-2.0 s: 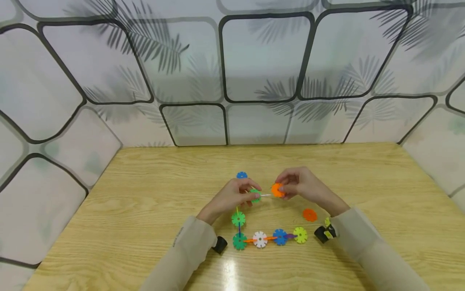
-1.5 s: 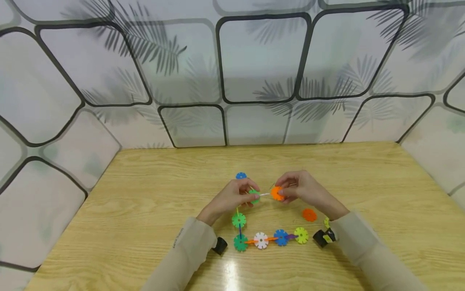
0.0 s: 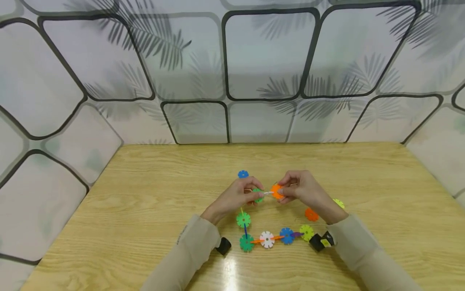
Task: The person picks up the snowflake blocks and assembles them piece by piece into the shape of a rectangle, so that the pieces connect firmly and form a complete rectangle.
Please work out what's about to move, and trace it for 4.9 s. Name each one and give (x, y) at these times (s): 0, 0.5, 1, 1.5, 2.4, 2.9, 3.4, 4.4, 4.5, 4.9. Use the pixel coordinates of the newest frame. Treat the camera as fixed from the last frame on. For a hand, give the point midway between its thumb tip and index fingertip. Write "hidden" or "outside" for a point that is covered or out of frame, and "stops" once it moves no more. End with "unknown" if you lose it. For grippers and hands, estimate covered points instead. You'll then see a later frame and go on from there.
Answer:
orange snowflake block: (278, 192) (277, 193) (278, 190) (280, 188) (274, 185) (269, 187) stops
yellow snowflake block: (338, 205) (338, 205) (338, 205) (338, 205) (338, 205) (338, 205) (338, 204) (303, 182) (296, 181) (284, 182)
left hand: (264, 193) (264, 194) (260, 184) (264, 191) (261, 191) (257, 193) (255, 192) (259, 194) stops
right hand: (278, 189) (277, 189) (278, 186) (281, 186) (289, 182) (325, 185) (336, 202) (303, 181) (297, 181) (286, 182)

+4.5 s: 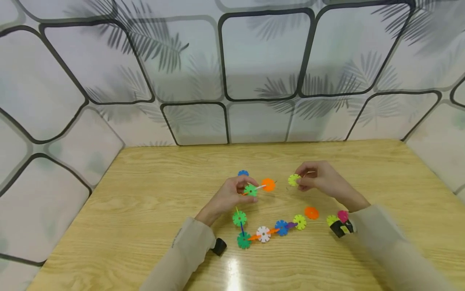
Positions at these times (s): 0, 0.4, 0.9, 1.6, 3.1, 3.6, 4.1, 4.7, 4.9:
yellow snowflake block: (294, 179) (282, 181) (279, 181) (277, 182) (277, 181) (277, 186) (277, 188) (275, 187) (274, 186)
left hand: (258, 193) (258, 192) (258, 189) (256, 189) (261, 190) (253, 183) (256, 188) (254, 187) (251, 187)
right hand: (296, 179) (285, 181) (282, 183) (281, 185) (280, 182) (278, 189) stops

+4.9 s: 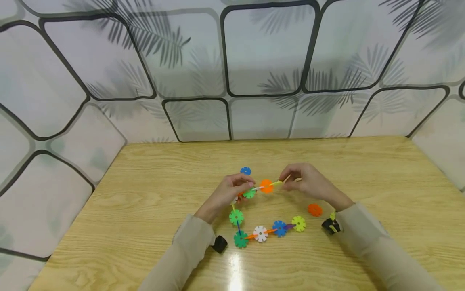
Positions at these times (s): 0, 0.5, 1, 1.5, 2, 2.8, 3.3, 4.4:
multicolored snowflake block chain: (236, 217) (231, 221) (228, 226) (228, 227) (232, 224) (239, 222) stops
orange snowflake block: (267, 187) (258, 186) (251, 188) (249, 188) (256, 186) (267, 187) stops
yellow snowflake block: (277, 184) (268, 183) (260, 183) (258, 182) (265, 181) (277, 182) stops
blue snowflake block: (246, 171) (246, 171) (246, 171) (249, 170) (281, 158) (291, 178) (287, 181) (288, 182)
left hand: (254, 184) (245, 187) (239, 189) (238, 189) (246, 187) (258, 188) (260, 189) (262, 189)
right hand: (281, 184) (277, 163) (252, 164) (251, 170) (278, 156) (290, 175) (286, 178) (286, 179)

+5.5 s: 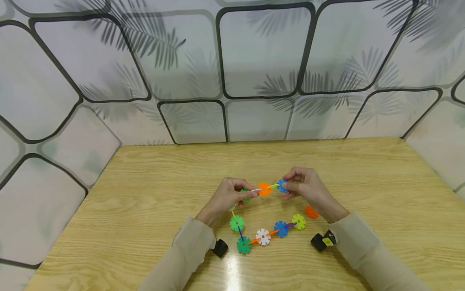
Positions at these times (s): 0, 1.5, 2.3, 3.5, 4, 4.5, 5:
multicolored snowflake block chain: (237, 223) (239, 226) (239, 225) (239, 226) (241, 238) (242, 240) (242, 242)
orange snowflake block: (264, 189) (266, 188) (266, 190) (264, 188) (259, 193) (255, 192) (255, 193)
yellow snowflake block: (273, 186) (275, 183) (274, 186) (272, 183) (266, 186) (261, 185) (261, 186)
blue snowflake block: (283, 186) (283, 181) (282, 185) (280, 181) (272, 180) (267, 179) (266, 180)
left hand: (258, 194) (257, 183) (252, 183) (250, 185) (252, 194) (249, 196) (249, 198)
right hand: (282, 183) (282, 177) (280, 180) (280, 177) (272, 177) (277, 190) (294, 224)

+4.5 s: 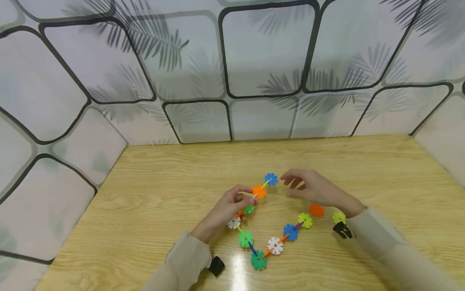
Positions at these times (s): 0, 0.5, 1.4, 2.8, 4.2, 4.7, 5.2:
multicolored snowflake block chain: (246, 239) (246, 241) (263, 247) (263, 246) (263, 249) (267, 252) (267, 253)
orange snowflake block: (259, 192) (259, 192) (254, 198) (253, 199) (249, 200) (249, 204) (249, 206)
yellow snowflake block: (265, 184) (265, 185) (257, 188) (256, 189) (251, 189) (250, 194) (251, 195)
blue snowflake block: (271, 179) (270, 180) (260, 180) (258, 182) (252, 183) (252, 186) (253, 187)
orange snowflake block: (317, 210) hidden hidden (321, 204) (264, 183) (261, 186) (262, 188)
left hand: (253, 196) (253, 197) (254, 204) (255, 193) (251, 186) stops
right hand: (281, 190) (298, 224) (295, 207) (316, 206) (267, 183) (264, 187) (266, 189)

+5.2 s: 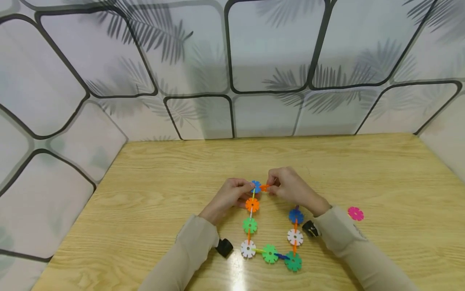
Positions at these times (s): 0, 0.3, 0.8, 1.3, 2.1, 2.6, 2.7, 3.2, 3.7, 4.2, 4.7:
yellow snowflake block: (346, 218) (346, 218) (346, 218) (346, 218) (343, 217) (319, 189) (310, 185) (284, 182) (275, 184) (273, 186) (272, 187)
right hand: (269, 189) (271, 190) (268, 190) (316, 181) (343, 220) (317, 188) (309, 183) (283, 179) (275, 180) (272, 182) (273, 184)

